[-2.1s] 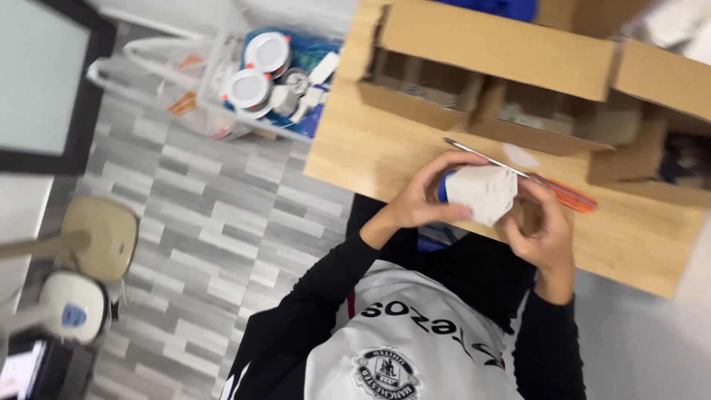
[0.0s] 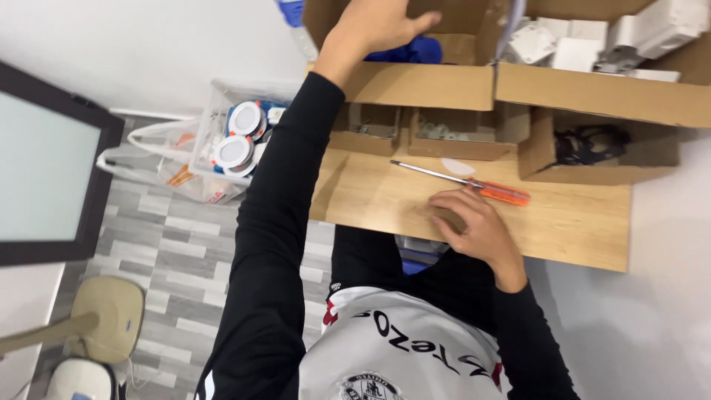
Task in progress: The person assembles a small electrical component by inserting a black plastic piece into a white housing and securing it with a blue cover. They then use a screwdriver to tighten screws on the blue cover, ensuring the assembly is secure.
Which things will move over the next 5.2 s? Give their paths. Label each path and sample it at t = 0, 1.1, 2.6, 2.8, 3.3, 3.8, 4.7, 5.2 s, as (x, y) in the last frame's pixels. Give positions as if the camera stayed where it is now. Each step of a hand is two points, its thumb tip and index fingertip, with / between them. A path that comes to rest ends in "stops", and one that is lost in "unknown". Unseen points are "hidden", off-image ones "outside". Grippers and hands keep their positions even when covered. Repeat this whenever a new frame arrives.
black plastic gasket: hidden hidden hidden hidden (637, 156) (509, 204) (451, 206) (450, 206)
right hand: (434, 217)/(431, 206) (492, 197)/(487, 191) (585, 139)/(579, 139) (594, 146)/(619, 158) (649, 161)/(650, 159) (517, 203)/(537, 185) (465, 216)/(467, 209) (465, 215)/(464, 214)

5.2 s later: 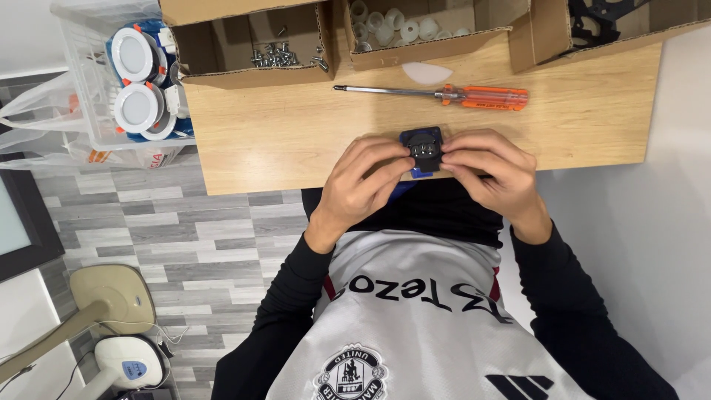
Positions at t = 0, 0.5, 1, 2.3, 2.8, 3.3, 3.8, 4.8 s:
blue socket cover with black insert: (422, 152) (421, 151) (422, 151) (416, 157) (417, 158) (411, 158) (393, 156) (359, 168)
black plastic gasket: (423, 149) (421, 148) (422, 147) (416, 157) (416, 158) (411, 156) (396, 154) (364, 166)
white socket housing: hidden hidden hidden hidden hidden hidden outside (539, 112)
left hand: (407, 162)/(416, 161) (403, 160)/(414, 160) (408, 161)/(414, 159) (422, 181)/(399, 160) (423, 178)/(401, 160) (420, 178)/(392, 158) (407, 179)/(374, 147) (360, 189)/(348, 132)
right hand: (444, 156)/(443, 155) (442, 154)/(442, 154) (436, 150)/(436, 150) (436, 166)/(430, 164) (434, 166)/(429, 167) (459, 154)/(454, 146) outside (511, 159)/(553, 114)

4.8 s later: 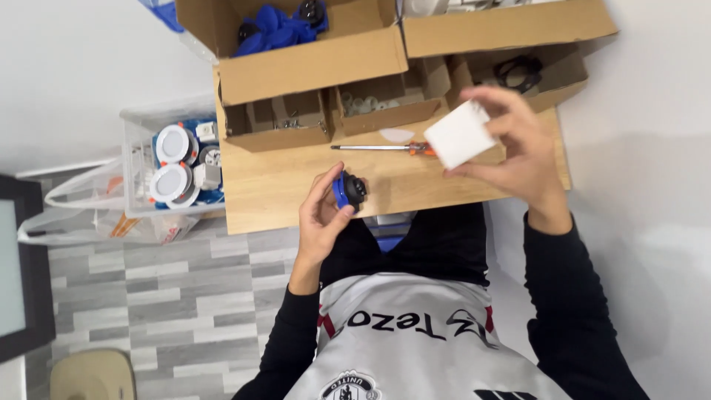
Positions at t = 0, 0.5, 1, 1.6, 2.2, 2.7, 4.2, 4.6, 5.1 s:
blue socket cover with black insert: (349, 191) (350, 192) (402, 181) (402, 182) (398, 195) (395, 195) (383, 187) stops
white socket housing: (460, 136) (402, 181) (407, 186) (403, 182) (394, 174) (391, 173) (378, 189) stops
left hand: (350, 206)/(339, 167) (366, 213)/(337, 168) (414, 200)/(398, 169) (415, 203)/(396, 160) (405, 205)/(389, 162) (403, 202)/(387, 162) (397, 206)/(378, 165) stops
right hand: (452, 170)/(467, 134) (391, 203)/(408, 163) (392, 209)/(405, 161) (390, 204)/(405, 161) (418, 199)/(405, 157) (408, 197)/(401, 159) (343, 90)/(378, 112) (350, 99)/(354, 101) (427, 162)/(439, 144)

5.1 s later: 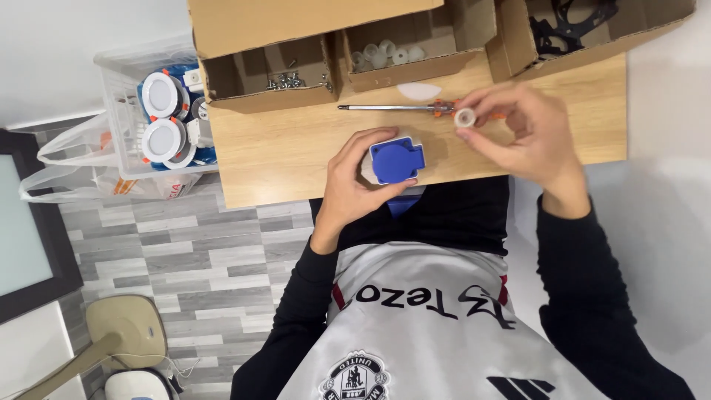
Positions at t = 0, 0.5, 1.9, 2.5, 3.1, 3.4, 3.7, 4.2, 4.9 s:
blue socket cover with black insert: (396, 161) (394, 162) (399, 174) (410, 167) (414, 162) (412, 161) (412, 154) (413, 160) (413, 160)
white socket housing: (392, 162) (392, 162) (407, 156) (404, 167) (410, 167) stops
small white grommet: (465, 117) (437, 147) hidden hidden hidden hidden hidden hidden hidden
orange-handled screwdriver: (434, 108) (434, 108) (434, 108) (438, 110) (462, 108) (483, 107) (359, 55) (353, 58) (518, 149)
left hand: (417, 183)/(394, 133) (418, 182)/(396, 133) (425, 189)/(402, 142) (432, 187)/(409, 140) (425, 186)/(402, 136) (414, 180)/(392, 127) (411, 169)/(387, 113) (408, 189)/(381, 117) (354, 158)/(339, 127)
right hand: (456, 133)/(473, 110) (441, 155)/(436, 146) (431, 155)/(429, 150) (464, 127)/(473, 99) (506, 122)/(536, 98) (569, 122)/(531, 89) (397, 86)/(396, 50) (400, 76)/(391, 39) (621, 162)/(653, 126)

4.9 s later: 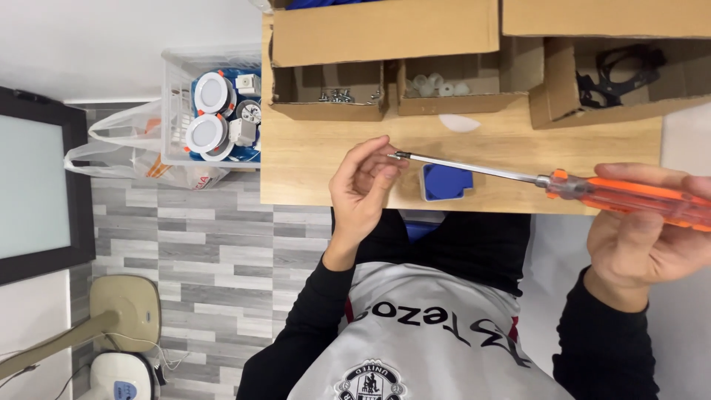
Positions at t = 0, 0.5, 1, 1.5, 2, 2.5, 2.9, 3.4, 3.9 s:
orange-handled screwdriver: (553, 183) (555, 191) (551, 190) (590, 195) (572, 179) (532, 171) (542, 176) (534, 188) (542, 183)
small metal screw: (392, 156) (394, 168) (391, 175) (447, 206) (471, 190) (474, 181) (472, 186) stops
left hand: (395, 169)/(386, 139) (397, 173)/(396, 165) (394, 180)/(396, 171) (433, 206)/(441, 170) (438, 208)/(459, 177) (447, 208)/(460, 177) stops
right hand: (655, 209)/(690, 178) (656, 213)/(685, 186) (647, 203)/(674, 179) outside/(667, 168) (667, 178)/(628, 151) (562, 192)/(621, 123) (514, 159)/(619, 106) (601, 175)/(534, 155) (499, 206)/(615, 137)

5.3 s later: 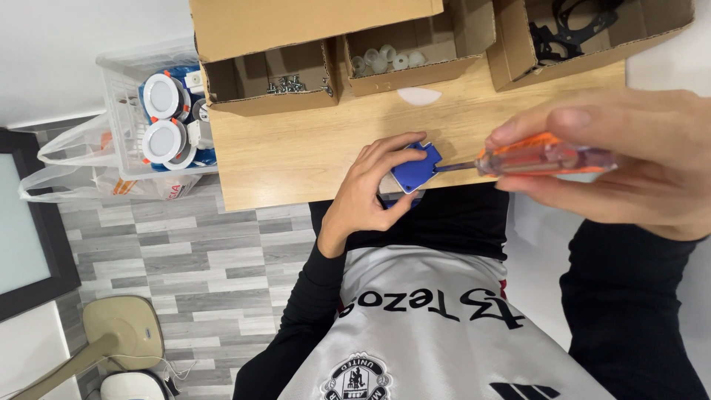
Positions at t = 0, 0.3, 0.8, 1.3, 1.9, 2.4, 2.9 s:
orange-handled screwdriver: (491, 163) (495, 166) (495, 171) (489, 158) (487, 162) (480, 161) (474, 189)
right hand: (518, 197)/(554, 111) (460, 185)/(551, 122) (546, 179)/(483, 149) (452, 166)/(536, 112) (503, 175)/(528, 119) (451, 184)/(512, 92) (476, 188)/(510, 110)

